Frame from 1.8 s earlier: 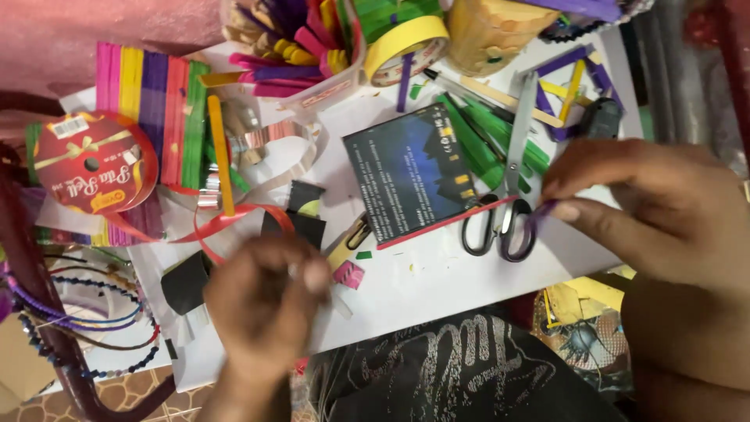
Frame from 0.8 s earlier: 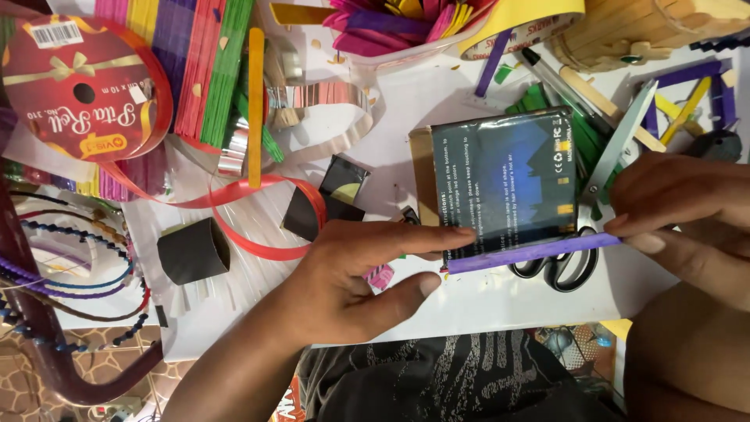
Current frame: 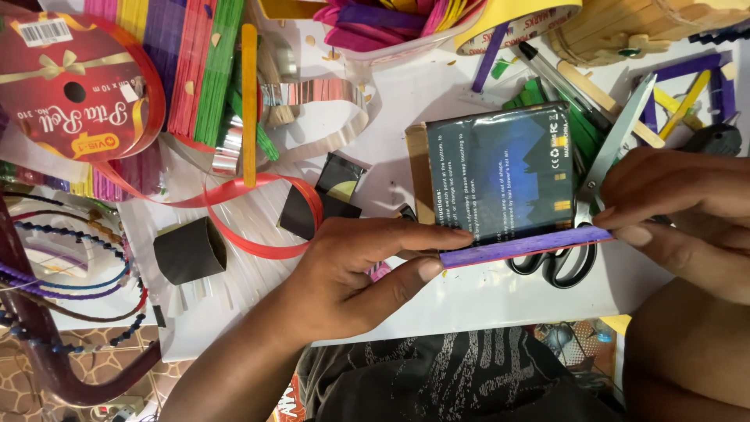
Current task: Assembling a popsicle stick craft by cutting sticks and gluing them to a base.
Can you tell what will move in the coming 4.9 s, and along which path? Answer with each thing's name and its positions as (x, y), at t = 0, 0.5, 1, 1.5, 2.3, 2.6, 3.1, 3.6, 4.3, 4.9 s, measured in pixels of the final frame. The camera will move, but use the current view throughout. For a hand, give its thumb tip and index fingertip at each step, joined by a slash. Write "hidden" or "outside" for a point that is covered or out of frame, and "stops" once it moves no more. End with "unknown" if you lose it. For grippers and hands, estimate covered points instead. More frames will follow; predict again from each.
black printed box covered with craft sticks: (497, 179) (499, 180) (501, 180) (509, 179) (502, 180) (499, 182) (500, 182) (500, 182) (495, 183) (479, 192)
left hand: (436, 264)/(461, 235) (440, 263)/(473, 246) (473, 274)/(492, 245) (440, 259)/(489, 247) (465, 280)/(487, 256) (466, 276)/(487, 262) (471, 278)/(491, 263) (456, 263)/(488, 256) (512, 257)/(518, 223) (502, 266)/(520, 226)
right hand: (629, 232)/(604, 217) (626, 231)/(587, 226) (628, 238)/(590, 233) (608, 249)/(588, 231) (604, 244)/(586, 229) (604, 243)/(586, 232) (555, 267)/(561, 250) (548, 264)/(539, 258) (545, 264)/(553, 262) (552, 272)/(536, 265)

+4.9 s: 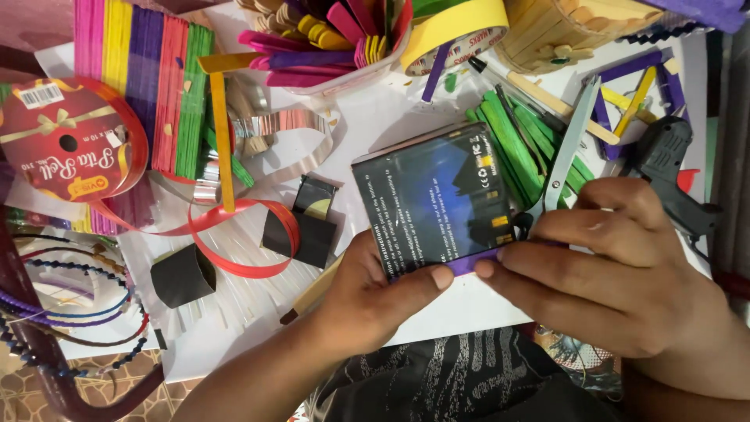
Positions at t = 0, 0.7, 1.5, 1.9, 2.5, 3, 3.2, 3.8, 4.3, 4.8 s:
purple popsicle stick: (478, 260) (479, 280) (482, 271) (484, 255) (492, 254) (503, 255) (501, 253) (482, 266) (479, 267) (471, 277)
black printed box covered with craft sticks: (434, 202) (427, 212) (418, 209) (420, 201) (430, 210) (436, 215) (434, 213) (433, 200) (422, 199) (415, 202)
left hand: (452, 269)/(471, 231) (449, 294)/(473, 244) (439, 287)/(453, 230) (451, 280)/(470, 223) (433, 324)/(468, 256) (446, 333)/(471, 292) (437, 330)/(472, 275) (435, 281)/(456, 236) (433, 280)/(455, 236) (428, 292)/(448, 232)
right hand: (497, 272)/(481, 266) (502, 294)/(501, 290) (495, 261)/(498, 275) (487, 259)/(477, 273) (492, 268)/(484, 285) (514, 287)/(492, 284) (509, 282)/(488, 285) (487, 270)/(479, 279) (473, 267)/(483, 273) (475, 264)/(489, 275)

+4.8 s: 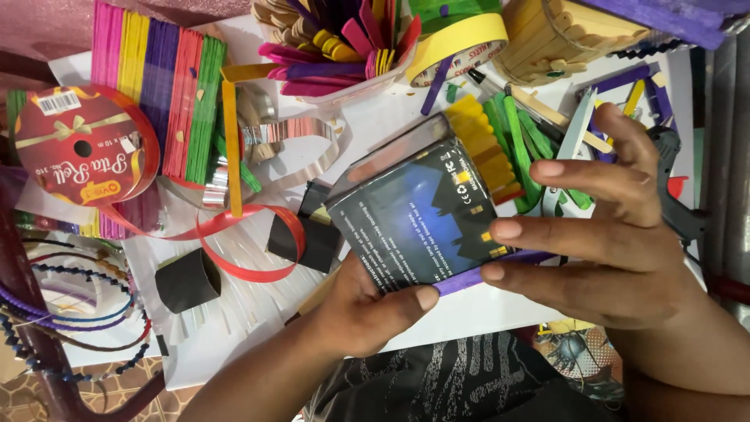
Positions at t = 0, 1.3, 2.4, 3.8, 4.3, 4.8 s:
purple popsicle stick: (475, 277) (476, 283) (486, 238) (515, 237) (488, 258) (480, 246)
black printed box covered with craft sticks: (420, 205) (412, 209) (418, 213) (448, 204) (441, 193) (435, 188)
left hand: (432, 291)/(451, 234) (434, 302)/(457, 252) (430, 305)/(451, 221) (450, 307)/(475, 251) (423, 287)/(434, 246) (420, 272)/(420, 214)
right hand: (478, 264)/(492, 274) (487, 263)/(504, 275) (480, 235)/(480, 256) (493, 279)/(474, 290) (489, 262)/(497, 270) (488, 252)/(495, 249)

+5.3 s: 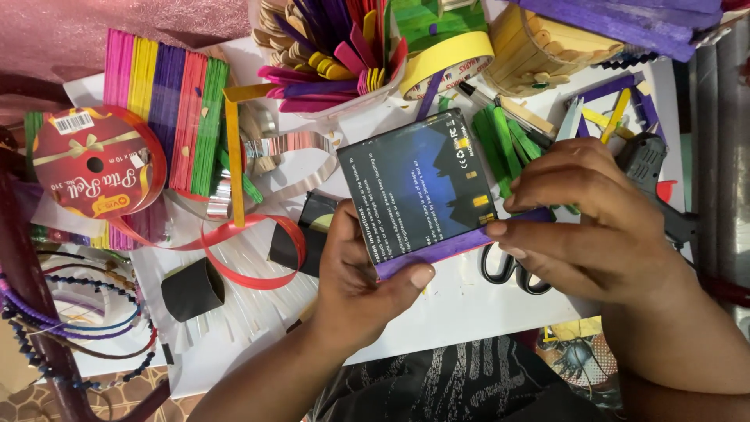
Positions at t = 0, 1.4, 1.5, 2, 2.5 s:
purple popsicle stick: (464, 241) hidden hidden hidden (478, 250)
black printed box covered with craft sticks: (416, 188) (457, 173) (461, 172) (449, 222) (443, 185)
left hand: (425, 270)/(389, 221) (427, 275)/(426, 260) (421, 267)/(420, 255) (389, 238)/(389, 198) (428, 274)/(439, 253)
right hand: (507, 248)/(494, 227) (542, 236)/(540, 219) (538, 240)/(535, 223) (532, 294)/(513, 276) (565, 297)/(597, 239)

